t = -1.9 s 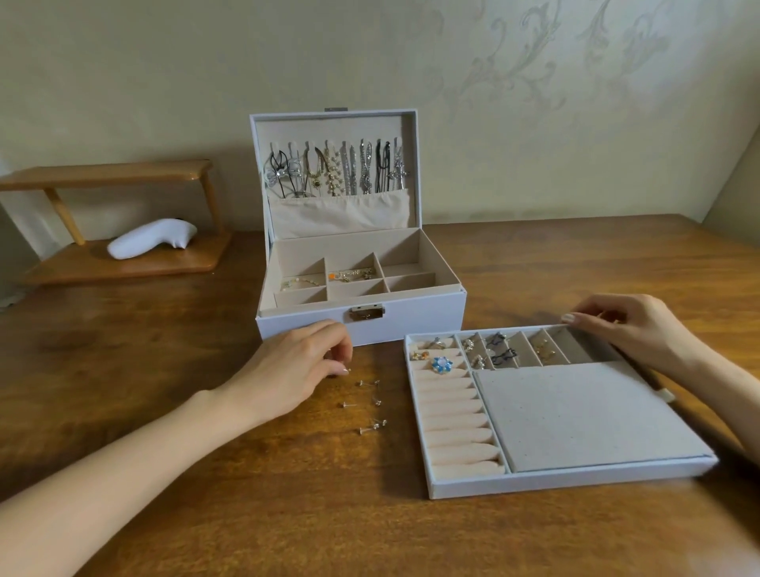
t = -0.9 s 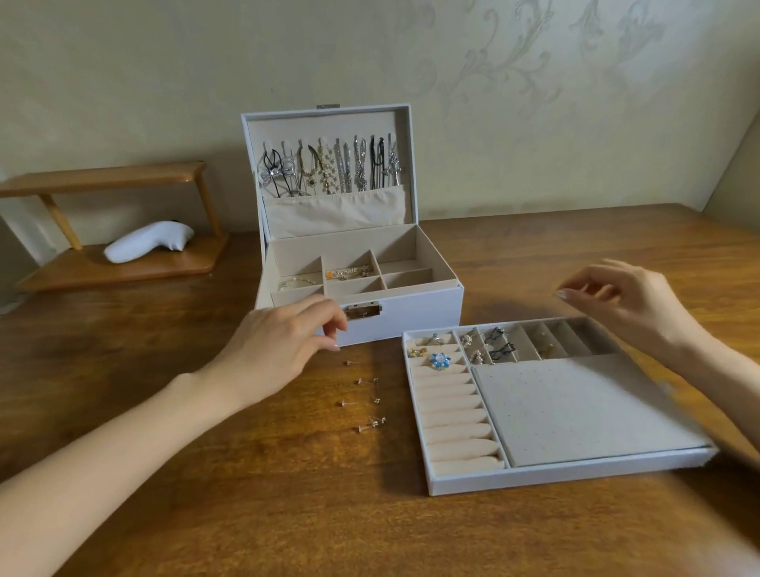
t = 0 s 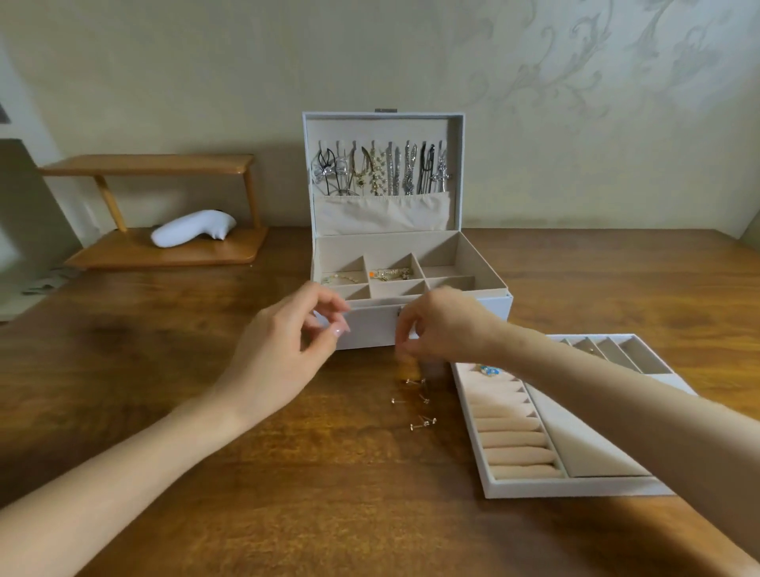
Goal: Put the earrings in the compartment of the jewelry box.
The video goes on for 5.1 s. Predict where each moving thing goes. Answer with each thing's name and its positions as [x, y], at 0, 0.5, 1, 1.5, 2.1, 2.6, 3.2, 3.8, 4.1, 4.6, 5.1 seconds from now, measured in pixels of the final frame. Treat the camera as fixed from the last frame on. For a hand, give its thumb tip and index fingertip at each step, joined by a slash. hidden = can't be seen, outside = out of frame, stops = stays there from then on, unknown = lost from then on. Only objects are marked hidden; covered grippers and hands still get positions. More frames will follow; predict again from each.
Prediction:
small silver stud earring: [400, 353] [489, 318] [526, 321] [530, 320] [535, 325] [545, 377] [544, 378] [538, 376] [539, 379] [540, 386] [547, 385]
left hand: [344, 328]/[349, 313] [485, 336]/[491, 335] [514, 322]/[521, 339] [529, 329]/[522, 338] [513, 323]/[514, 331] [412, 358]/[417, 349] [402, 357]/[408, 349] [400, 358]/[408, 349] [400, 357]/[408, 350] [412, 383]/[417, 378] [422, 383]/[425, 376]
right hand: [396, 341]/[393, 338] [496, 327]/[494, 325] [529, 328]/[528, 330] [548, 342]/[537, 326] [546, 328]/[537, 328] [543, 374]/[546, 372] [542, 376]/[545, 372] [541, 373]/[543, 371] [543, 378]/[545, 377] [553, 384]/[563, 405] [588, 335]/[569, 336]

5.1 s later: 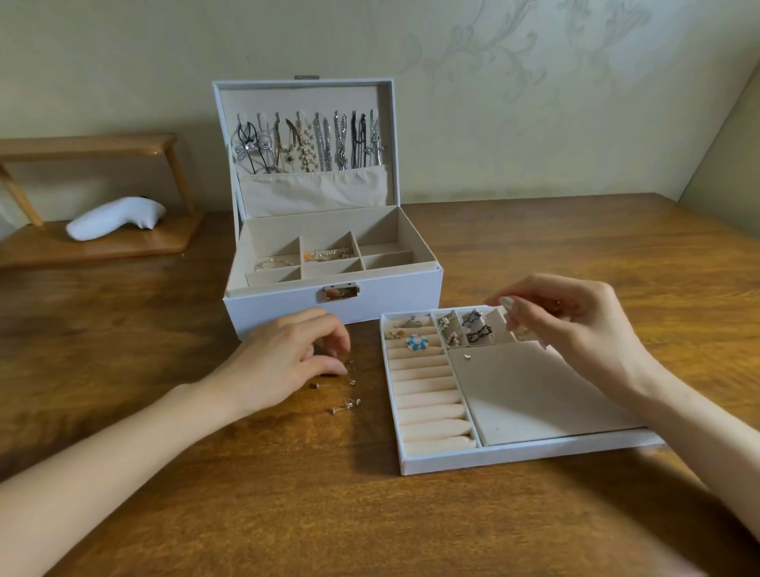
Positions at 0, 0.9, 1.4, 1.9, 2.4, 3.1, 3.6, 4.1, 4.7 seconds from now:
small silver stud earring: [344, 365] [471, 318] [469, 319] [484, 349] [483, 348] [480, 357] stops
small silver stud earring: [351, 363] [351, 363] [351, 363] [351, 363] [351, 363] [351, 363] [357, 362] [470, 327] [469, 319]
left hand: [351, 365]/[351, 358] [477, 319]/[460, 295] [474, 313]/[466, 298] [382, 303]/[389, 304] [365, 294]/[375, 293] [353, 356]/[357, 351] [365, 360]/[360, 356] [472, 338]/[457, 307] [453, 329]/[457, 307]
right hand: [504, 304]/[487, 306] [473, 326]/[470, 309] [465, 332]/[471, 329] [480, 352]/[482, 351] [479, 353]/[483, 352] [483, 358]/[481, 355] [531, 313]/[502, 302] [470, 343]/[466, 326] [479, 331]/[477, 323]

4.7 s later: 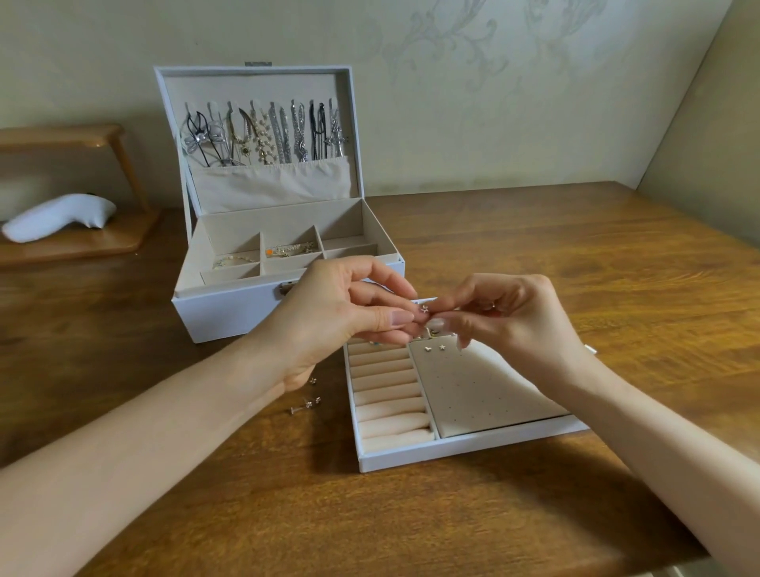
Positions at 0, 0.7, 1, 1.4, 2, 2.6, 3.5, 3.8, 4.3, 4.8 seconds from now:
small silver stud earring: [424, 310] [450, 345] [445, 347] [446, 345] [455, 350] [449, 348] [449, 352] stops
small silver flower stud earring: [312, 381] [312, 381] [312, 381] [312, 381] [312, 381] [312, 381] [312, 381] [312, 381] [317, 374] [391, 334]
left hand: [410, 321]/[414, 298] [356, 315]/[364, 309] [335, 318]/[344, 312] [310, 324]/[322, 318] [265, 341]/[275, 337] [272, 353]/[290, 340] [288, 347]/[294, 340] [301, 377]/[305, 367] [323, 370]/[320, 369] [390, 349]/[395, 330]
right hand: [434, 323]/[432, 315] [452, 353]/[454, 351] [451, 356]/[452, 356] [451, 357]/[455, 356] [460, 359]/[459, 358] [454, 358]/[452, 359] [449, 362]/[450, 361] [446, 369]/[458, 361] [477, 303]/[486, 305] [407, 365]/[406, 336]

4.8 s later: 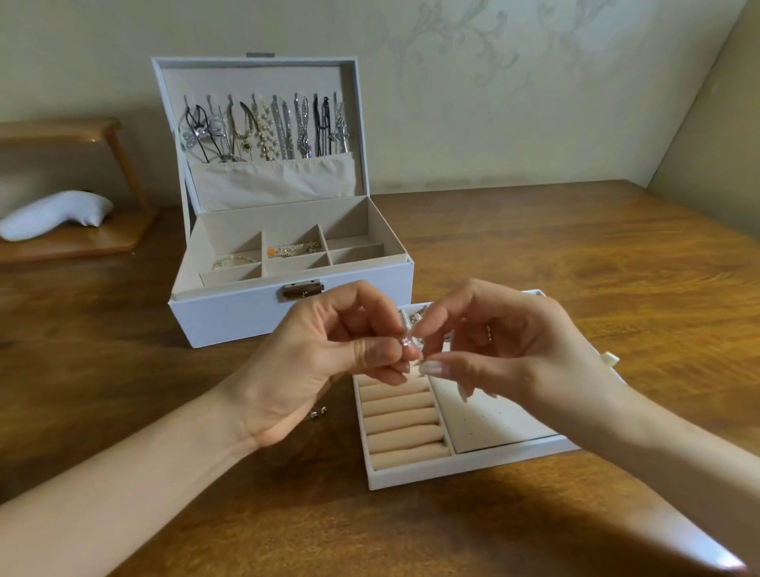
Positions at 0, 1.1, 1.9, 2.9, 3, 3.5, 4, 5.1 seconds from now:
small silver flower stud earring: [407, 343] [479, 319] [472, 339] [473, 343] [475, 347] [469, 352] stops
small silver flower stud earring: [282, 393] [282, 393] [282, 393] [282, 393] [282, 393] [289, 395] [320, 356] [438, 322]
left hand: [406, 359]/[412, 338] [352, 327]/[356, 315] [274, 385]/[292, 365] [270, 390]/[284, 381] [275, 389]/[287, 384] [295, 396]/[298, 390] [319, 358]/[318, 358] [442, 332]/[445, 317]
right hand: [425, 377]/[423, 345] [477, 332]/[482, 328] [468, 342]/[474, 341] [467, 345]/[474, 345] [473, 345]/[476, 346] [485, 347]/[484, 359] [512, 306]/[480, 309] [439, 326]/[448, 327]

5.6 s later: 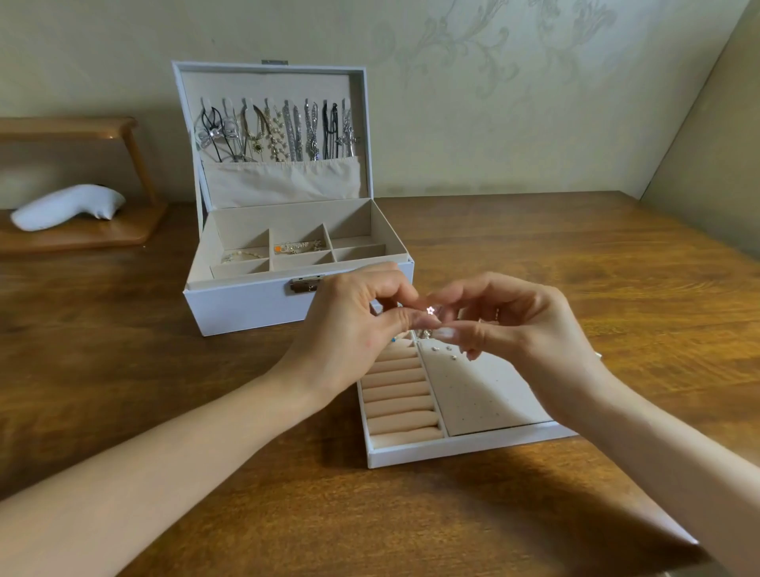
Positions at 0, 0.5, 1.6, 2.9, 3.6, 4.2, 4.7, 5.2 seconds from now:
small silver flower stud earring: [430, 310] [433, 314] [472, 346] [468, 344] [469, 351] stops
small silver stud earring: [317, 400] [317, 400] [317, 400] [317, 400] [317, 400] [317, 401] [322, 395] [349, 326]
left hand: [443, 316]/[436, 320] [455, 321]/[438, 325] [309, 362]/[319, 358] [304, 409]/[316, 397] [309, 415]/[320, 396] [329, 417]/[320, 392] [330, 396]/[321, 396] [351, 323]/[351, 329]
right hand: [440, 341]/[431, 313] [431, 323]/[444, 314] [475, 351]/[476, 346] [479, 344]/[478, 347] [481, 344]/[482, 354] [503, 372]/[468, 370] [528, 326]/[500, 330] [458, 342]/[431, 341]

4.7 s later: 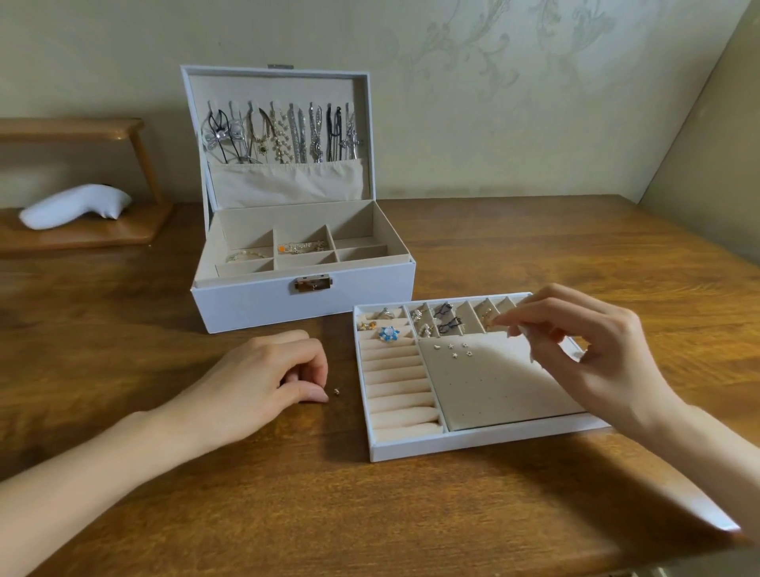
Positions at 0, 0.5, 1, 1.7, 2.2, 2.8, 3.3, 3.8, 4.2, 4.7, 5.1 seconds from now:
small silver stud earring: [324, 391] [352, 323] [399, 309] [450, 290] [473, 332] [474, 336] [474, 337] [473, 338] [472, 341] hidden hidden
small silver stud earring: [302, 396] [302, 396] hidden hidden hidden [304, 389] [304, 382] [318, 368] [333, 349] [431, 345] [432, 352]
left hand: [332, 392]/[324, 392] [354, 320]/[354, 326] [386, 324]/[400, 308] [388, 322]/[399, 295] [322, 400]/[321, 372] [306, 387]/[305, 394] [311, 375]/[309, 372] [317, 369]/[328, 363] [345, 363]/[343, 346] [408, 367]/[437, 346] [410, 367]/[438, 349]
right hand: [525, 325]/[498, 329] [458, 340]/[432, 338] [402, 326]/[399, 300] [444, 295]/[447, 294] [476, 335]/[475, 336] [481, 341]/[475, 338] [480, 339]/[475, 340] [480, 339]/[473, 338] [488, 352]/[468, 352] [455, 339]/[448, 324] [429, 352]/[442, 346]

